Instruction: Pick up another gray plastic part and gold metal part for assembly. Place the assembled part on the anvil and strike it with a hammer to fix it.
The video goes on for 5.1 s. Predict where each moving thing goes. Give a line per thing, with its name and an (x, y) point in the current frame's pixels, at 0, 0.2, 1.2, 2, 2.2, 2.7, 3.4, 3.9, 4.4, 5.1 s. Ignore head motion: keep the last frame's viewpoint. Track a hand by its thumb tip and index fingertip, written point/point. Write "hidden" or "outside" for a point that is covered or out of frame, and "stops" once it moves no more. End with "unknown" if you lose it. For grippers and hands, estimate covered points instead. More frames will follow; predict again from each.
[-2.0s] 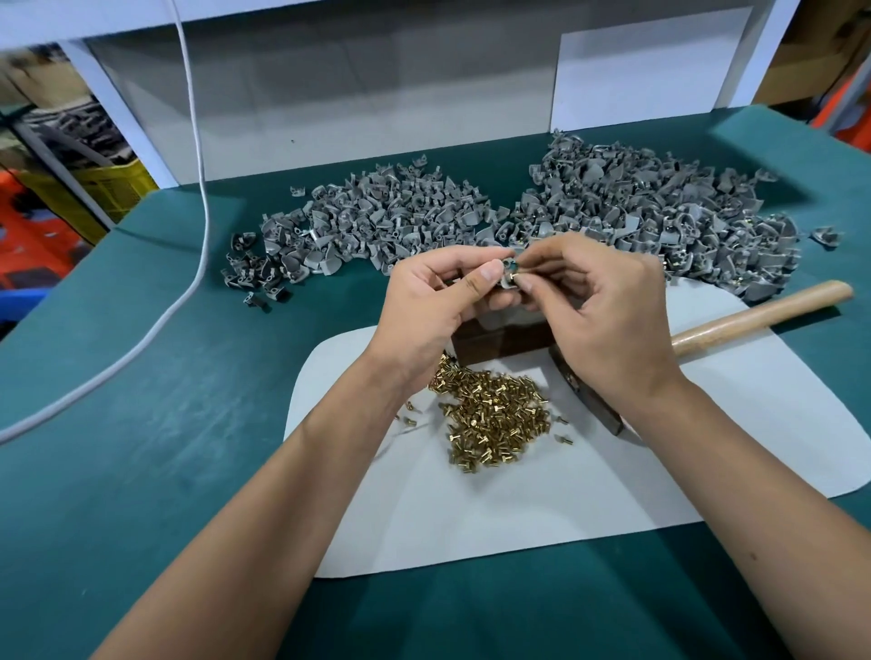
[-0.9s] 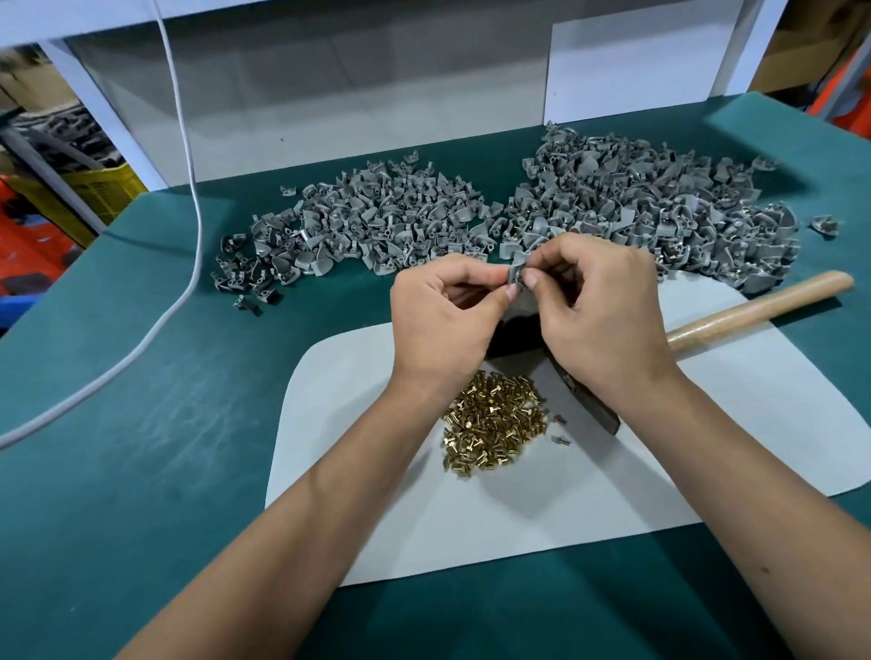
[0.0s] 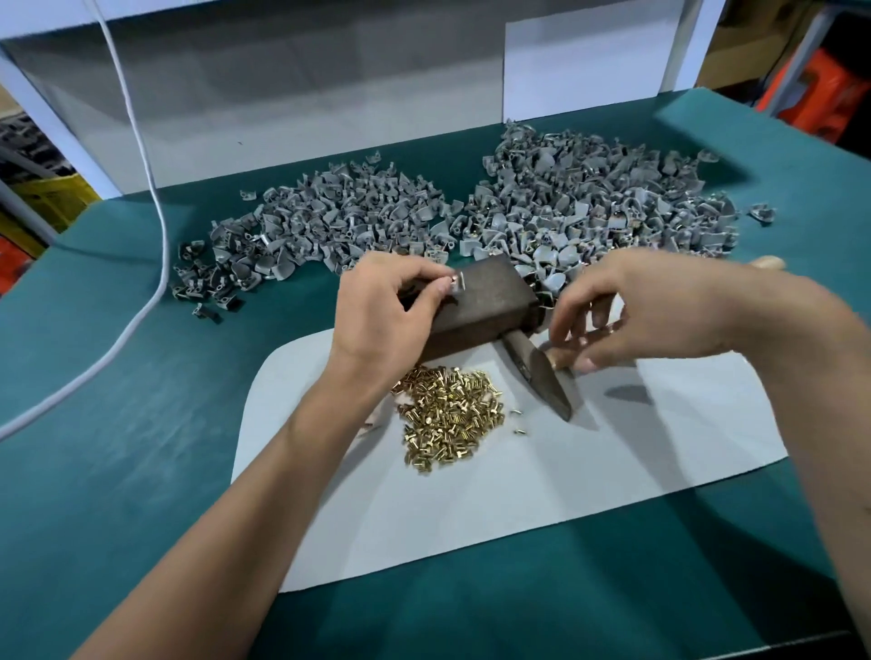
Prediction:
wooden-handled hammer: (599, 340) (598, 341) (602, 258) (625, 305) (628, 269) (642, 284) (616, 317) stops
gray plastic clip: (456, 283) (460, 290) (459, 290) (457, 293) (457, 291) (458, 295) (446, 289) (487, 261) hidden hidden
left hand: (448, 282)/(451, 270) (451, 291)/(452, 280) (445, 301)/(444, 294) (444, 304)/(444, 295) (445, 302)/(445, 295) (446, 303)/(446, 293) (431, 288)/(432, 289) (403, 277)/(423, 271) (348, 306)/(396, 255) (372, 290)/(385, 282)
right hand: (570, 370)/(554, 347) (558, 380)/(543, 353) (490, 213)/(508, 232) (474, 245)/(491, 259) (485, 198)/(499, 208) (476, 243)/(484, 248) (545, 327)/(542, 313) (480, 269)/(491, 251) (404, 369)/(404, 350) (386, 413)/(375, 415)

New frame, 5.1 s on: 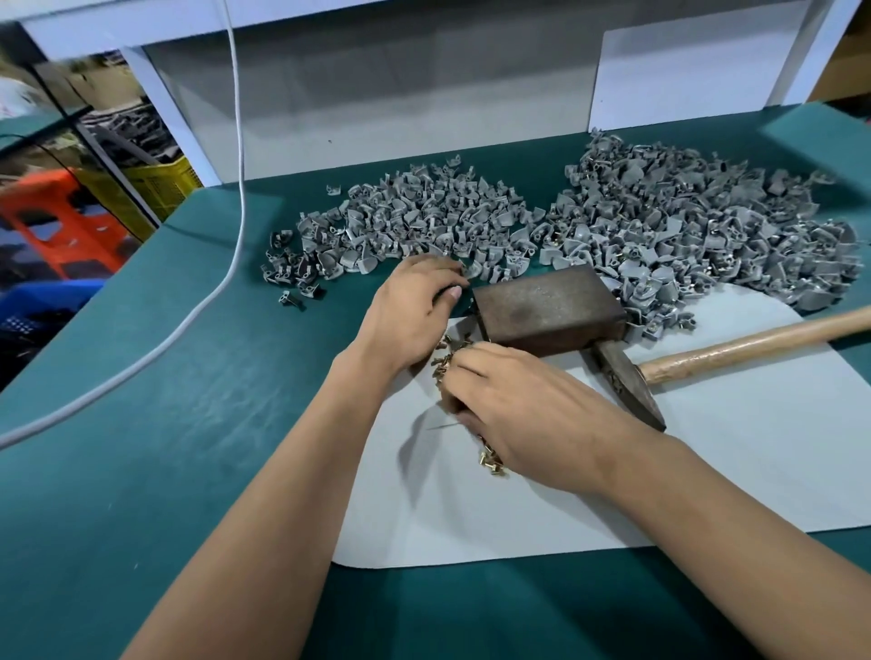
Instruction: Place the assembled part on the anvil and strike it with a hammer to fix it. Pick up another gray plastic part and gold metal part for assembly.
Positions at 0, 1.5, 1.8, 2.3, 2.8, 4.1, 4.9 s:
left hand: (451, 290)/(463, 283) (556, 310)/(536, 279) (550, 312)/(541, 273) (550, 315)/(543, 281) (543, 306)/(534, 286) (544, 315)/(537, 279) (544, 309)/(539, 296)
right hand: (464, 412)/(455, 412) (547, 295)/(553, 275) (550, 292)/(555, 277) (572, 305)/(567, 298) (562, 292)/(562, 279) (560, 286)/(555, 282) (668, 393)/(651, 365)

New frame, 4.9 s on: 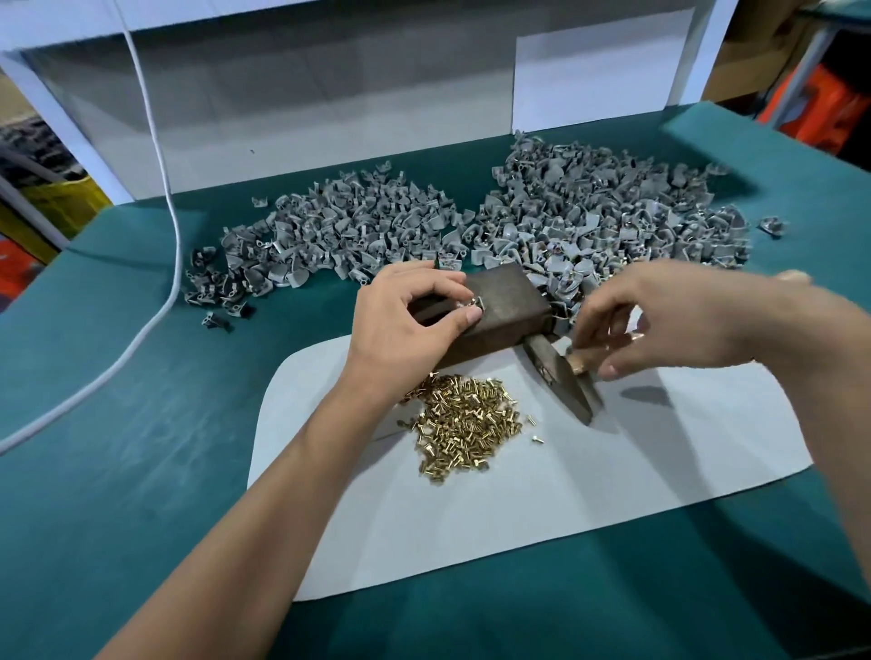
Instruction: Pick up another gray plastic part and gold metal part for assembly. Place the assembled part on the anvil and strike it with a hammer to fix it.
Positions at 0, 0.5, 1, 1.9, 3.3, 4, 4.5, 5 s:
wooden-handled hammer: (606, 351) (604, 273) (644, 322) (656, 328) (670, 283) (677, 336) stops
gray plastic clip: (475, 303) (475, 308) (475, 310) (473, 309) (471, 306) (485, 285) hidden hidden
left hand: (474, 309)/(468, 297) (463, 316)/(456, 315) (463, 320)/(457, 317) (463, 318)/(456, 317) (457, 302)/(460, 307) (449, 278)/(451, 295) (407, 276)/(410, 272) (395, 306)/(404, 292)
right hand: (594, 380)/(577, 355) (553, 278)/(562, 294) (482, 263)/(496, 284) (488, 263)/(504, 276) (591, 380)/(568, 367) (481, 295)/(482, 276) (524, 273)/(526, 242) (389, 443)/(393, 416)

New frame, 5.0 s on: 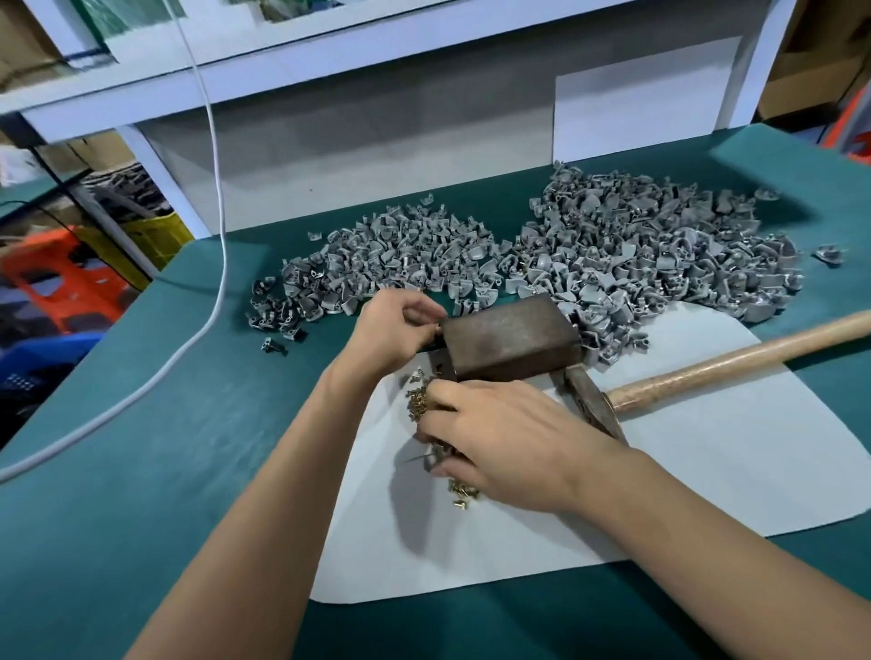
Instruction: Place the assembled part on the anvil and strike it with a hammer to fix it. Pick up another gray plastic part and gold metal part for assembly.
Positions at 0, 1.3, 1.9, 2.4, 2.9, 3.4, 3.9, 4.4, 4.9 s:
gray plastic clip: hidden (428, 309) (494, 319) (505, 320) (510, 327) (495, 325) (496, 311) (495, 321) (497, 323)
small gold rivet: hidden (455, 369) (499, 320) (511, 318) hidden hidden hidden hidden hidden
left hand: (433, 333)/(441, 321) (425, 317)/(417, 318) (494, 334)/(493, 304) (505, 336)/(499, 310) (504, 339)/(500, 316) (483, 318)/(487, 303) (497, 333)/(489, 300) (501, 344)/(487, 314) (507, 346)/(489, 320)
right hand: (422, 463)/(426, 438) (463, 362)/(456, 358) (509, 314)/(503, 304) (518, 315)/(511, 312) (517, 323)/(509, 320) (508, 317)/(504, 311) (512, 308)/(506, 308) (515, 321)/(508, 321) (513, 324)/(504, 322)

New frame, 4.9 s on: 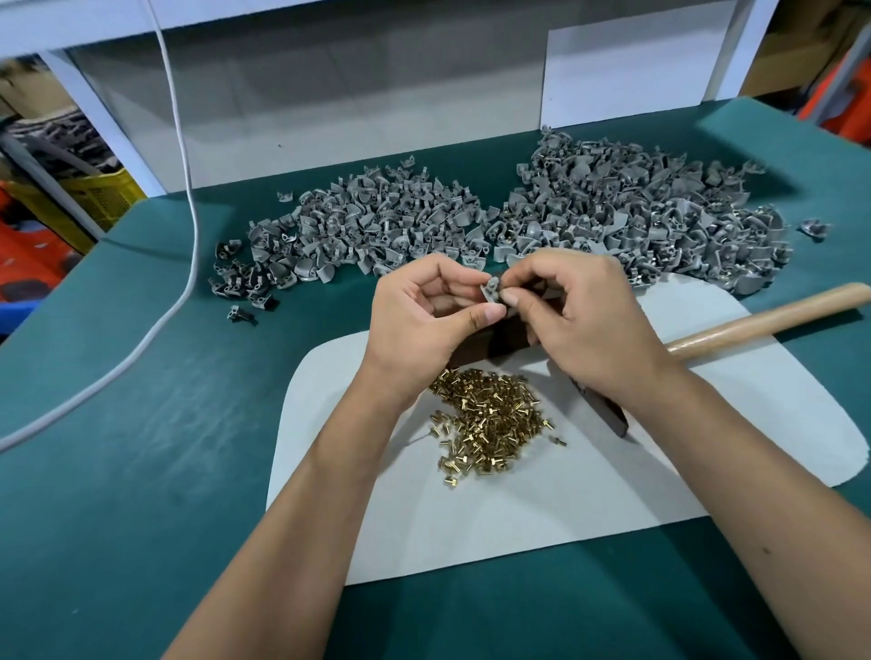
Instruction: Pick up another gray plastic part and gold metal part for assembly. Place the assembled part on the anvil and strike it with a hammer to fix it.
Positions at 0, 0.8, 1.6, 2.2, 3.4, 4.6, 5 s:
wooden-handled hammer: (704, 343) (661, 272) (689, 318) (690, 327) (643, 297) (710, 354) (710, 354)
gray plastic clip: (491, 290) (503, 304) (498, 308) (498, 309) (494, 304) hidden hidden
left hand: (500, 315)/(483, 287) (490, 312)/(487, 311) (491, 313)/(489, 309) (487, 313)/(486, 307) (481, 311)/(484, 308) (374, 306)/(391, 277) (403, 309)/(406, 311)
right hand: (508, 292)/(499, 289) (597, 287)/(598, 304) (514, 262)/(535, 285) (513, 263)/(534, 285) (557, 319)/(566, 324) (580, 260)/(585, 222) (429, 418)/(430, 408)

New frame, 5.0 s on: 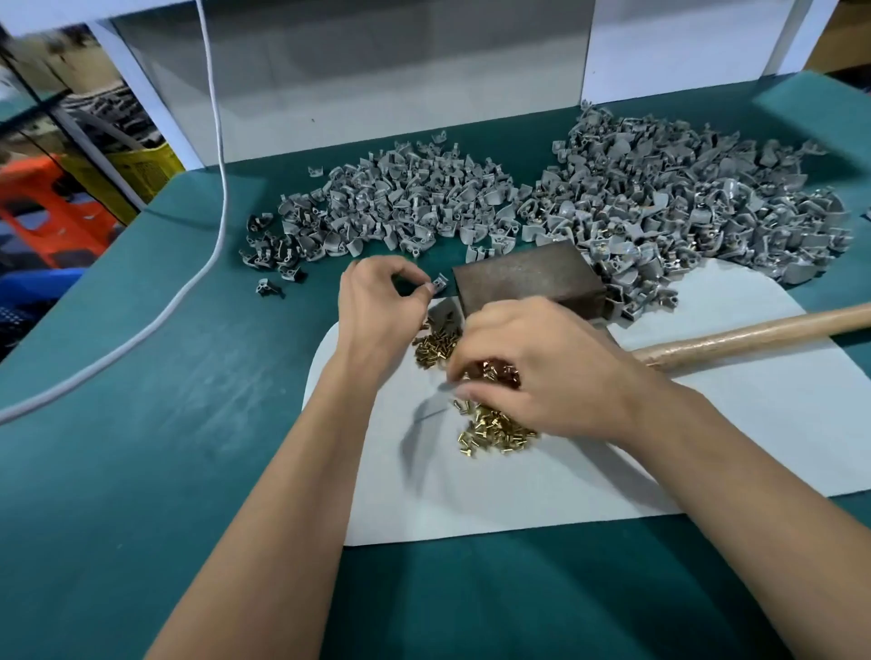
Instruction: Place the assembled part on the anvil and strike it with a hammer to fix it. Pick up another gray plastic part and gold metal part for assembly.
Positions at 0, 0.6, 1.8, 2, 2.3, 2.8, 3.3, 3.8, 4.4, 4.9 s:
gray plastic clip: (438, 283) (418, 240) (516, 248) (518, 253) (518, 259) (523, 262) (518, 254) (535, 251) (535, 256) (526, 275)
left hand: (427, 286)/(431, 288) (403, 242)/(411, 242) (510, 274)/(511, 238) (512, 278)/(513, 241) (513, 285)/(514, 246) (522, 288)/(519, 251) (512, 279)/(516, 244) (530, 278)/(521, 247) (533, 282)/(531, 255) (520, 273)/(523, 255)
right hand: (450, 392)/(451, 383) (464, 398)/(468, 399) (535, 250)/(538, 225) (533, 252)/(534, 231) (538, 260)/(536, 251) (551, 265)/(544, 258) (541, 255)/(540, 244) (557, 242)/(553, 247) (558, 254)/(552, 252) (620, 339)/(618, 331)

